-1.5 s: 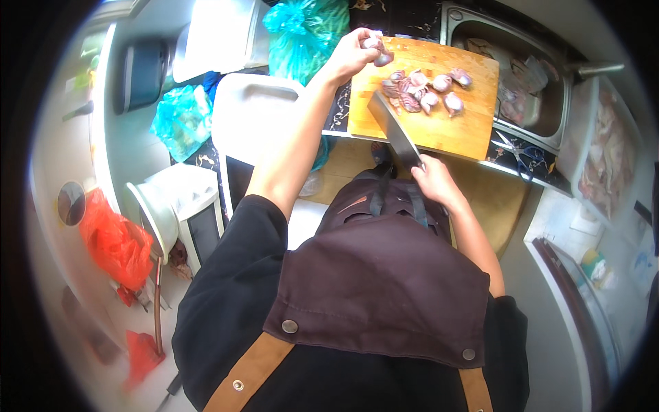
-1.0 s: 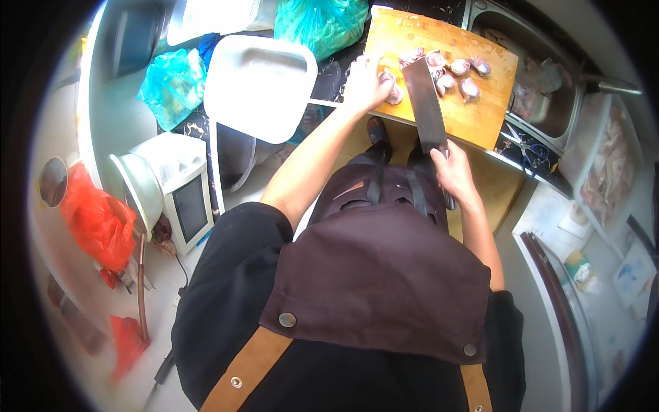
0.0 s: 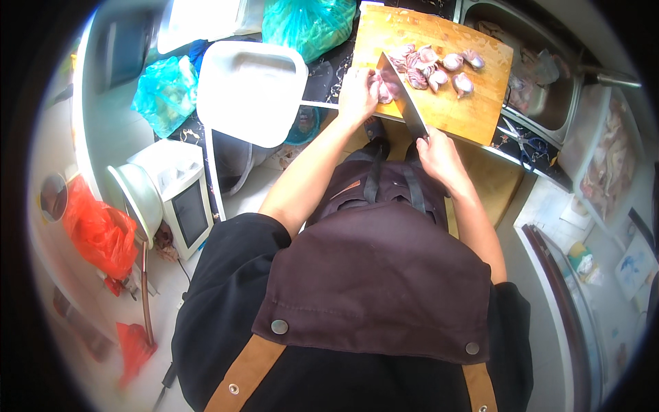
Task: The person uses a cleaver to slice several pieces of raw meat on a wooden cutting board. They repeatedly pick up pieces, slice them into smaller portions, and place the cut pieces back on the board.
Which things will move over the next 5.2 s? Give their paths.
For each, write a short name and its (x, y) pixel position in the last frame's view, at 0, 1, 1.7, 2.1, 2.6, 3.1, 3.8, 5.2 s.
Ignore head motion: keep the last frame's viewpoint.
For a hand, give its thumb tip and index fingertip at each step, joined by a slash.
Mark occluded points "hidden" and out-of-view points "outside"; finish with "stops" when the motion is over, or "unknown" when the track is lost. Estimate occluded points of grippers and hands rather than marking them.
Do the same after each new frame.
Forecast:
steel cleaver: (405, 101) (382, 76) (408, 86) (422, 98) (422, 102) (389, 90) (395, 96) (394, 96)
piece of raw purple meat: (383, 88) (371, 78) (373, 79) (370, 66) (375, 74) stops
left hand: (378, 80)/(372, 74) (382, 88)/(359, 68) (376, 79)/(370, 65) (374, 71)/(369, 65) (366, 87)/(370, 78) (378, 84)/(381, 78) stops
right hand: (419, 140)/(423, 133) (407, 116)/(408, 118) (428, 123)/(429, 123) (439, 138)/(438, 136) (436, 143)/(438, 140) (417, 128)/(418, 121) (417, 133)/(418, 127) (422, 135)/(422, 129)

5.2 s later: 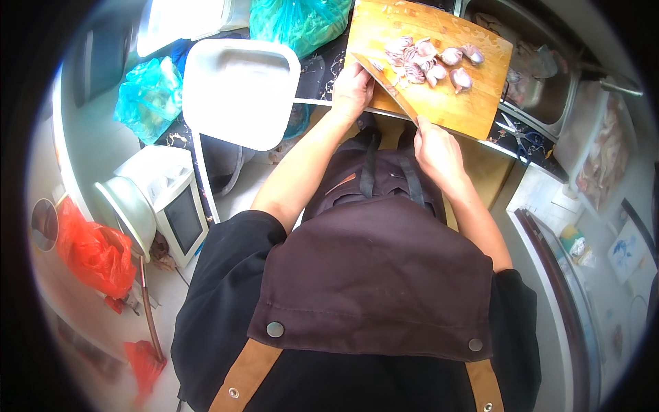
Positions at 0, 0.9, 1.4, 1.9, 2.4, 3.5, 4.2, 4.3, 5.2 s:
steel cleaver: (391, 92) (392, 79) (420, 101) (384, 91) (373, 74) (389, 92) (384, 90) (371, 74) (400, 97)
right hand: (420, 132)/(421, 126) (416, 116)/(414, 112) (439, 141)/(438, 130) (413, 124)/(413, 120) (403, 114)/(404, 108) (414, 133)/(414, 121) (413, 124)/(414, 119) (404, 110)/(405, 105) (424, 138)/(423, 125)

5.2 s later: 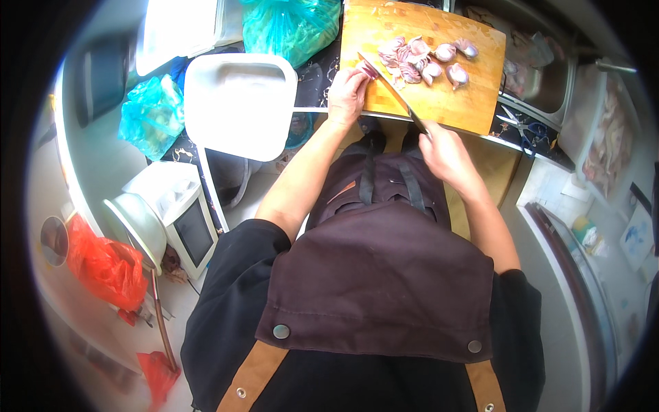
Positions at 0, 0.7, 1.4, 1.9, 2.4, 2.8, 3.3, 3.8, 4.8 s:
steel cleaver: (397, 98) (362, 82) (378, 80) (419, 104) (376, 95) (369, 100) (363, 94) (399, 104) (366, 97)
left hand: (368, 80)/(367, 75) (364, 79)/(365, 70) (368, 81)/(366, 77) (366, 83)/(366, 78) (357, 87)/(357, 81) (360, 91)/(367, 75) (360, 90)/(365, 74) (360, 86)/(358, 81) (357, 92)/(357, 80)
right hand: (425, 137)/(423, 124) (398, 119)/(397, 113) (412, 115)/(410, 113) (448, 139)/(443, 130) (409, 136)/(407, 119) (403, 141)/(403, 131) (399, 133)/(402, 128) (425, 144)/(421, 134) (403, 128)/(402, 121)

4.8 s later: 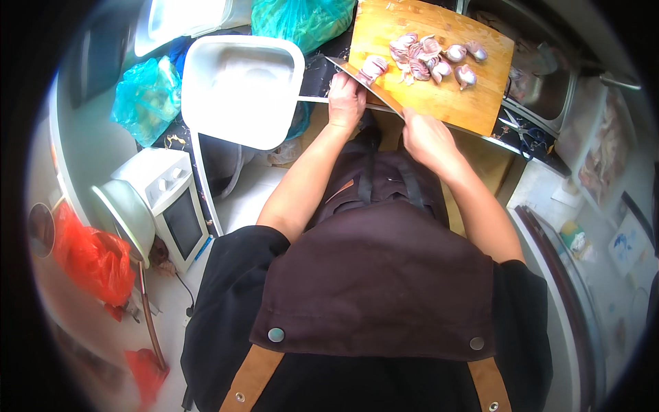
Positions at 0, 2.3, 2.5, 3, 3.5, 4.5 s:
steel cleaver: (374, 91) (398, 94) (407, 102) (401, 106) (379, 101) (377, 89)
right hand: (409, 124)/(408, 117) (423, 132)/(422, 127) (431, 138)/(430, 132) (424, 146)/(427, 138) (412, 137)/(414, 136) (408, 127)/(411, 124)

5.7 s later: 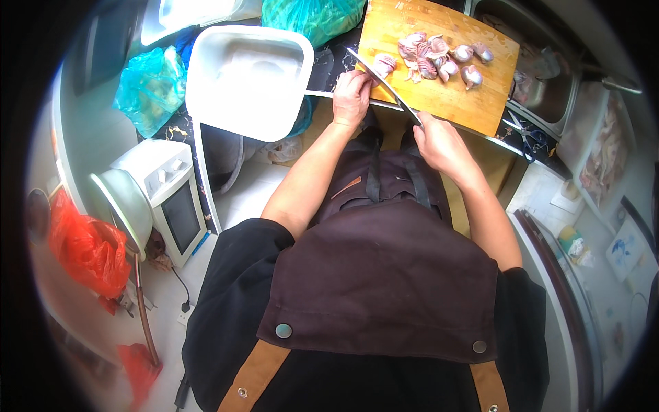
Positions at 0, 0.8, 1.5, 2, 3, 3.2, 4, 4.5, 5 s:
steel cleaver: (389, 91) (382, 98) (372, 74) (413, 114) (462, 140) (462, 139) (435, 94) (426, 105) (411, 114)
piece of raw purple meat: (382, 67) (380, 70) (383, 68) (383, 68) (411, 21) stops
piece of raw purple meat: (462, 54) (462, 54) (462, 54) (462, 54) (466, 48) (467, 40) (390, 26) (393, 74) (385, 74)
left hand: (369, 83)/(369, 78) (365, 86)/(367, 81) (370, 80)/(369, 77) (370, 80)/(368, 76) (463, 61)/(456, 52) (464, 40)/(460, 31) (381, 36)/(381, 21) (382, 70)/(380, 61) (381, 68)/(381, 62)
right hand: (418, 128)/(421, 126) (413, 138)/(415, 138) (395, 113)/(402, 114) (431, 156)/(436, 155) (467, 183)/(471, 185) (469, 185)/(473, 188) (447, 134)/(445, 136) (437, 149)/(441, 147) (427, 152)/(428, 150)

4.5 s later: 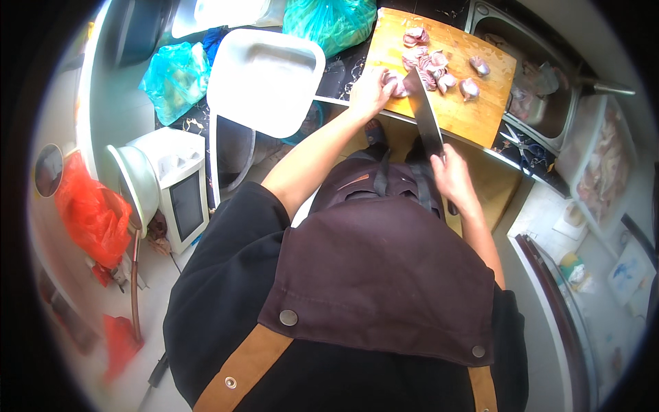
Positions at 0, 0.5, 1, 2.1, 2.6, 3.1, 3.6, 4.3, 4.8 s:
steel cleaver: (425, 115) (411, 122) (411, 111) (405, 103) (397, 103) (405, 98) (423, 98) (403, 105) (407, 109)
left hand: (387, 83)/(386, 74) (386, 80)/(387, 75) (386, 81)/(378, 76) (386, 86)/(382, 80) (386, 87)/(383, 80) (385, 87)/(382, 76) (385, 89)/(389, 82) (389, 102)/(395, 88) (391, 100)/(397, 84)
right hand: (434, 157)/(438, 156) (424, 158)/(425, 157) (423, 147)/(425, 144) (417, 142)/(419, 140) (409, 138)/(412, 133) (419, 136)/(419, 128) (427, 139)/(431, 135) (425, 144)/(428, 140) (431, 147)/(431, 141)

